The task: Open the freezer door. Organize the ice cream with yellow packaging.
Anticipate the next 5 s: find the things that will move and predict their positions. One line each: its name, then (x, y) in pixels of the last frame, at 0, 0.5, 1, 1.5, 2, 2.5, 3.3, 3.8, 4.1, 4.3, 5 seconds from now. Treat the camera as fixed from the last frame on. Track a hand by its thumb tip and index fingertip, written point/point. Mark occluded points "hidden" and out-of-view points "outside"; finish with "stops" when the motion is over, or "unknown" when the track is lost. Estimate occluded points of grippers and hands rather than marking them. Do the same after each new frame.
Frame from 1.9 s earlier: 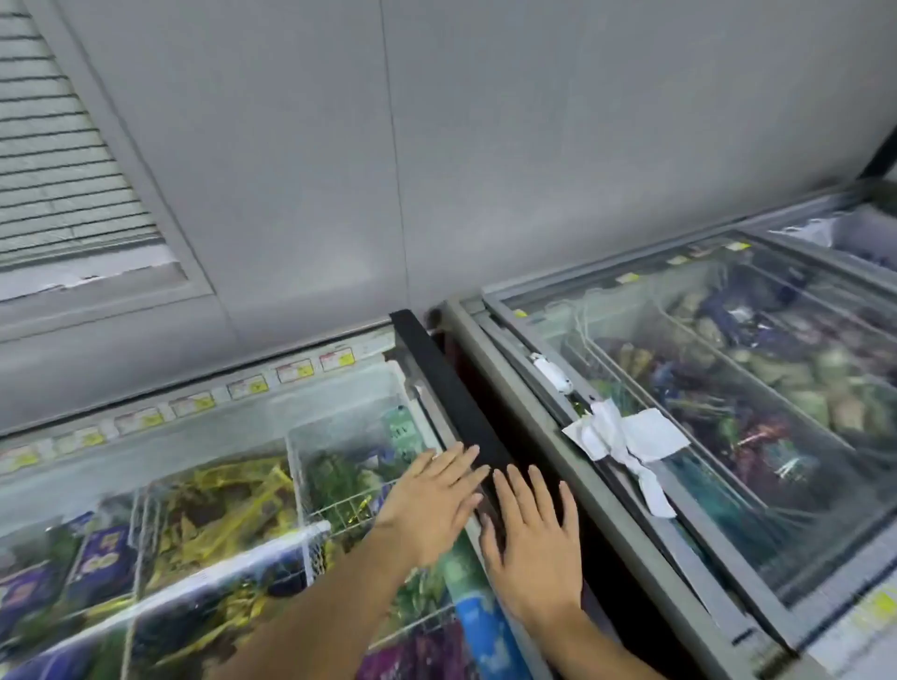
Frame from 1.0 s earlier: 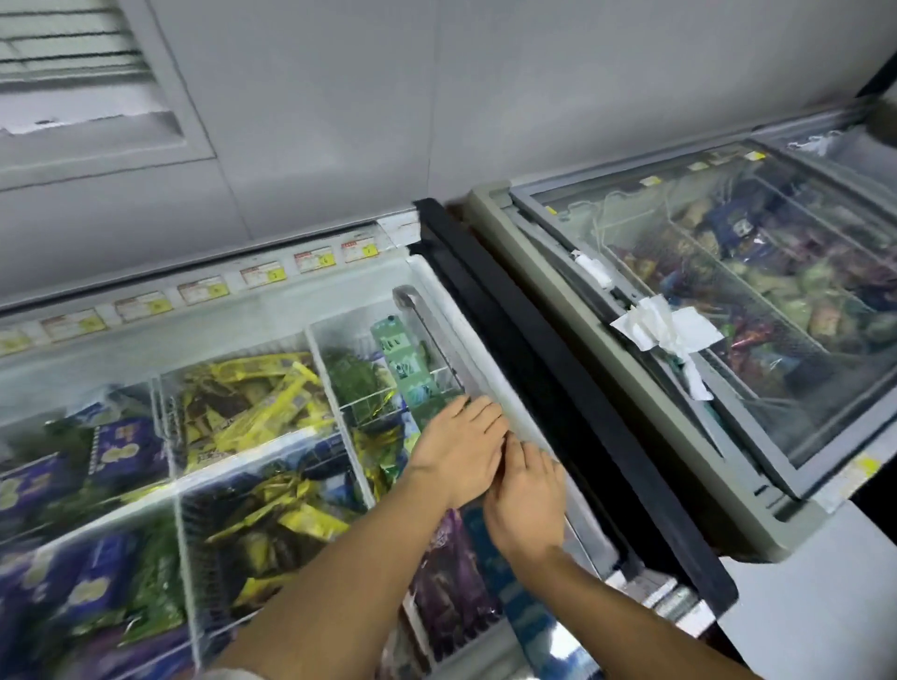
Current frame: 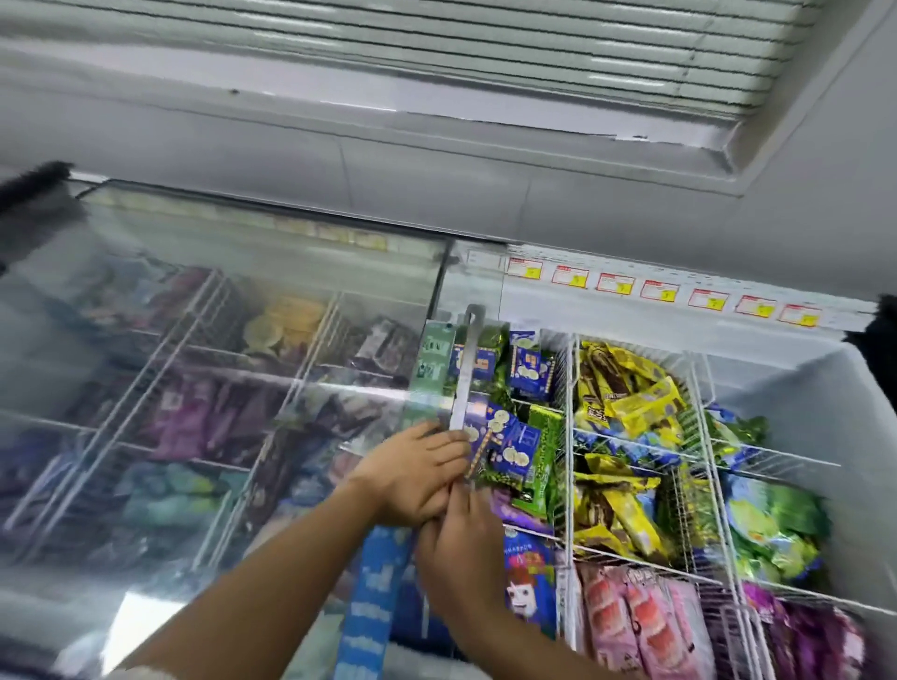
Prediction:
sliding glass freezer door: (245, 428) (208, 423) (202, 393) (202, 393) (202, 393) hidden hidden hidden hidden hidden hidden
bunch of yellow chocolate ice cream bars: (617, 508) (617, 508) (617, 508) (617, 508) (617, 508) (616, 494) (609, 496) (617, 489) (627, 480) (649, 462) (636, 367)
left hand: (447, 493)/(451, 472) (413, 475)/(419, 460) (487, 474)/(477, 461) (636, 506)/(618, 489) (599, 530)/(595, 522) (611, 492)/(602, 467) (601, 504)/(575, 493) (599, 498)/(583, 488) (608, 488)/(595, 475) (632, 466)/(613, 450) (618, 373)/(601, 353)
right hand: (436, 518)/(442, 500) (400, 501)/(399, 487) (492, 508)/(489, 478) (656, 519)/(652, 482) (630, 512)/(625, 489) (636, 528)/(645, 509) (620, 535)/(639, 510) (622, 517)/(636, 506) (634, 506)/(643, 491) (661, 492)/(665, 473) (628, 382)/(655, 365)

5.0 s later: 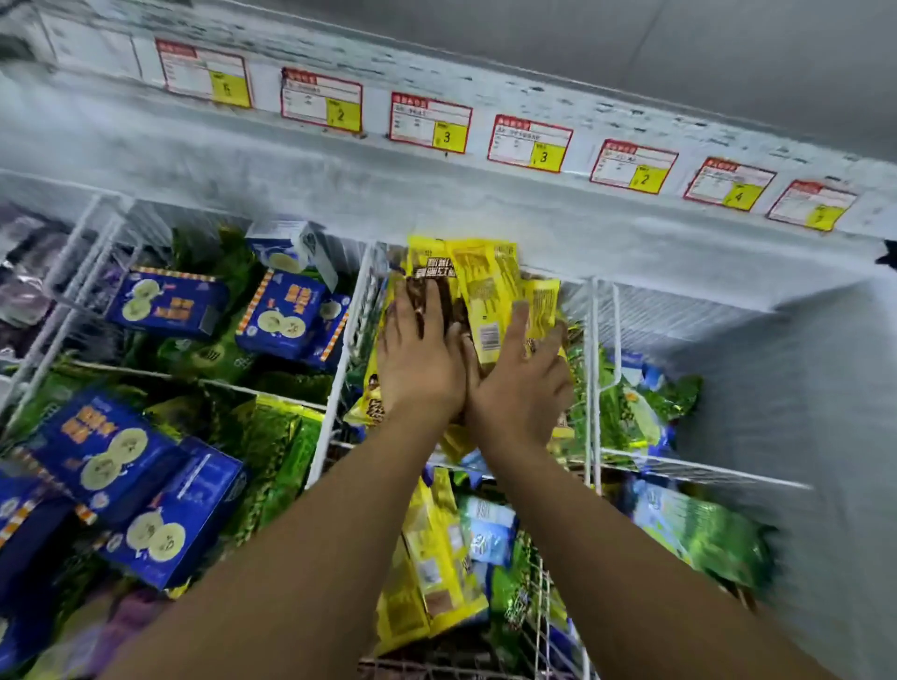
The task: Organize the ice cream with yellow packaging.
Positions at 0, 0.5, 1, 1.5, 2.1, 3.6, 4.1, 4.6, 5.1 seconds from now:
bunch of yellow chocolate ice cream bars: (469, 315) (450, 367) stops
bunch of yellow ice cream packets: (428, 561) (428, 561) (397, 540) (399, 587) (479, 340) stops
bunch of green and blue melon ice cream packets: (701, 533) (701, 533) (701, 533) (701, 533) (701, 533) (701, 533) (701, 533) (701, 533) (653, 555)
left hand: (450, 322)/(425, 280) (432, 530)/(414, 516) (393, 557)/(353, 508) (426, 587)/(358, 529) (476, 366)/(417, 308) (632, 538)/(607, 480) (647, 514)/(627, 464) (649, 527)/(635, 476) (641, 605)/(609, 516)
right hand: (465, 342)/(524, 306) (452, 548)/(472, 522) (432, 562)/(450, 499) (437, 587)/(473, 518) (494, 389)/(544, 319) (661, 555)/(667, 506) (677, 533)/(695, 491) (661, 540)/(679, 491) (651, 598)/(686, 510)

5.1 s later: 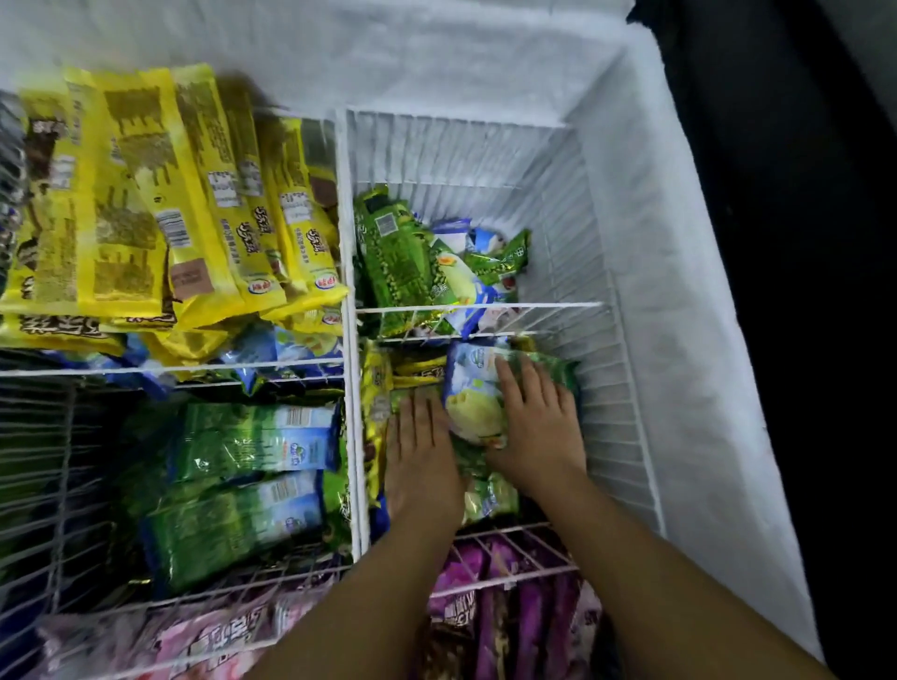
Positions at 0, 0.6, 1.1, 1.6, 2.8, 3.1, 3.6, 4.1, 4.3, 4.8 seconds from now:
bunch of green and blue melon ice cream packets: (491, 414) (487, 412) (489, 414) (507, 354) (266, 449) (261, 451) (203, 500) stops
pair of green and blue melon ice cream packets: hidden hidden hidden hidden (528, 396) (528, 396) (528, 396) (484, 388) (479, 389) (488, 389)
left hand: (470, 462)/(423, 385) (472, 483)/(437, 395) (478, 484)/(450, 434) (515, 469)/(476, 446) (167, 487)/(106, 463) (157, 467)/(108, 429) (307, 399)/(309, 350) (471, 447)/(449, 415) (477, 442)/(448, 420) (475, 426)/(470, 418)
right hand: (483, 453)/(508, 361) (493, 440)/(528, 380) (493, 436)/(519, 383) (512, 401)/(552, 336) (192, 496)/(291, 452) (198, 479)/(259, 424) (377, 411)/(409, 369) (483, 416)/(517, 376) (484, 415)/(516, 384) (484, 421)/(534, 400)

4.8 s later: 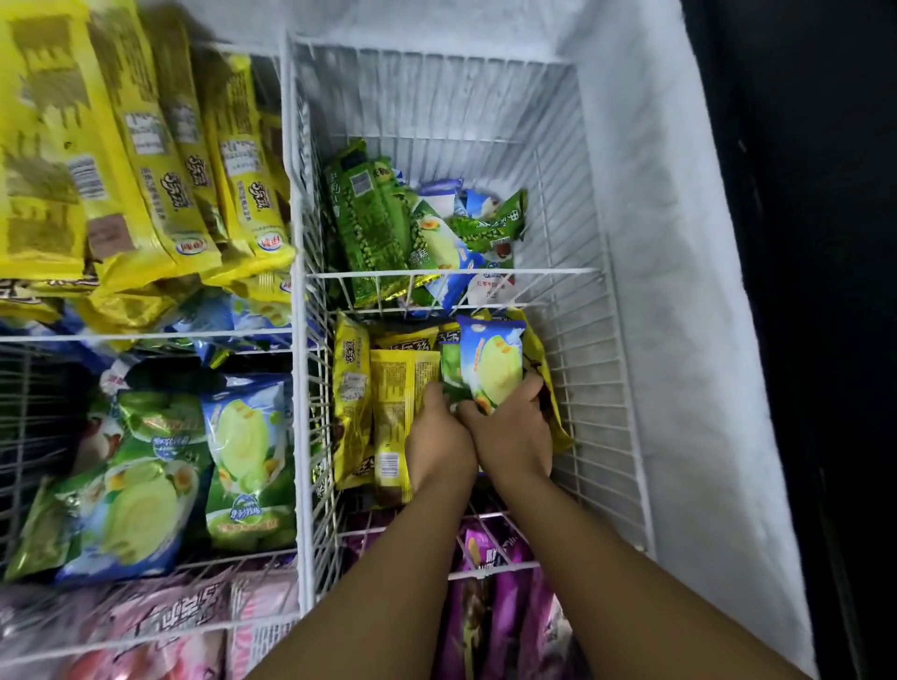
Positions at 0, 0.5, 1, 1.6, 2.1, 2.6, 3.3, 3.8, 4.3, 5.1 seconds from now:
bunch of yellow ice cream packets: (84, 154) (84, 154) (84, 154) (84, 154) (83, 112) (73, 140) outside (139, 139) (470, 322) (455, 397)
pair of green and blue melon ice cream packets: (484, 367) (472, 284) (185, 411) (212, 458) stops
left hand: (455, 406)/(451, 397) (359, 370)/(315, 319) (113, 458)/(76, 413) (67, 375)/(3, 299) (52, 115)/outside (30, 121)/outside outside (101, 139)/(83, 175) (444, 348)/(412, 359) (448, 372)/(432, 327)
right hand: (465, 400)/(522, 379) (380, 372)/(515, 304) (119, 466)/(226, 400) (86, 380)/(124, 313) (71, 118)/(191, 58) (61, 147)/(211, 111) outside/(118, 49) (152, 167)/(262, 102) (474, 356)/(538, 323) (461, 365)/(489, 324)

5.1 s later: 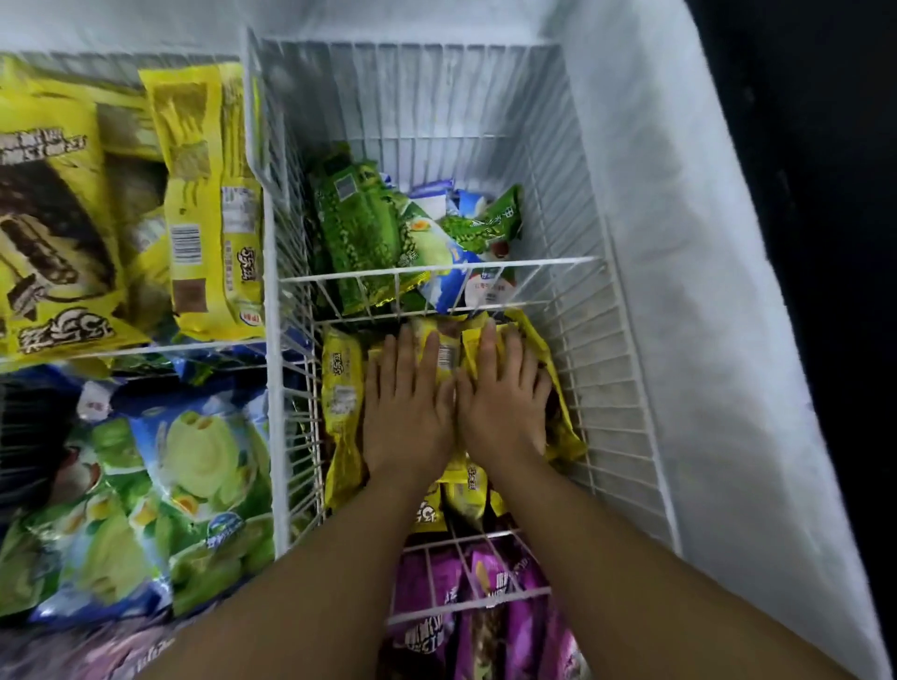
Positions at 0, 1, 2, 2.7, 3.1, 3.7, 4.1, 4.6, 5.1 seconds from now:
bunch of yellow chocolate ice cream bars: (98, 224) (98, 224) (98, 224) (182, 230) (149, 215) (92, 179) (3, 111) outside (459, 366)
bunch of yellow ice cream packets: (455, 407) (444, 409) (390, 408) (390, 408) (390, 408) (390, 408) (390, 408) (390, 408) hidden
left hand: (446, 379)/(427, 332) (451, 457)/(442, 368) (190, 244)/(201, 178) (94, 196)/outside (50, 204)/outside (7, 202)/outside outside (44, 57)/outside (460, 400)/(421, 368)
right hand: (460, 371)/(489, 326) (460, 365)/(473, 319) (247, 215)/(284, 157) (98, 221)/(202, 166) (34, 199)/(117, 115) (49, 200)/(12, 77) outside (133, 86)/outside (456, 412)/(495, 331)

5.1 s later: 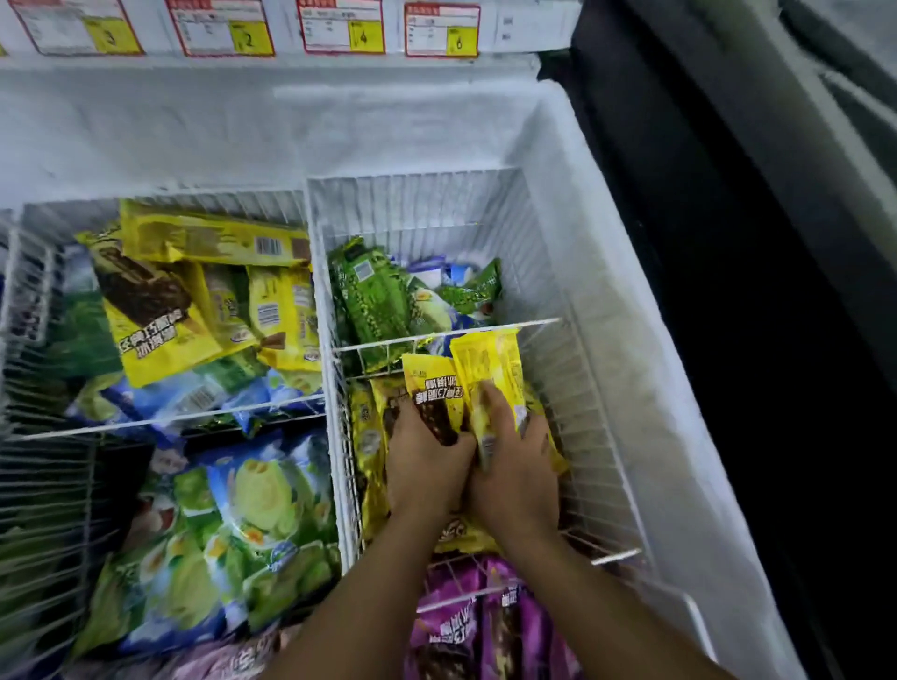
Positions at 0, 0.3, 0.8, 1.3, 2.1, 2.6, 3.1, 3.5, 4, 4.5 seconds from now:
bunch of yellow chocolate ice cream bars: (465, 407) (461, 411) (456, 430) (441, 457) stops
bunch of yellow wrapped ice cream bars: (203, 287) (203, 287) (203, 287) (203, 287) (186, 266) (190, 282) (179, 253) (234, 274) (211, 268) (346, 261)
left hand: (469, 433)/(437, 410) (446, 413)/(380, 377) (448, 420)/(413, 382) (445, 398)/(428, 374) (229, 287)/(130, 244) (200, 317)/(75, 277) (192, 311)/(96, 259) (223, 331)/(166, 277) (202, 308)/(128, 267) (361, 352)/(269, 294)
right hand: (466, 443)/(492, 378) (476, 427)/(500, 380) (463, 424)/(492, 379) (472, 398)/(494, 367) (215, 256)/(205, 191) (218, 275)/(207, 226) (196, 248)/(245, 222) (227, 310)/(295, 259) (220, 309)/(271, 243) (359, 335)/(430, 240)

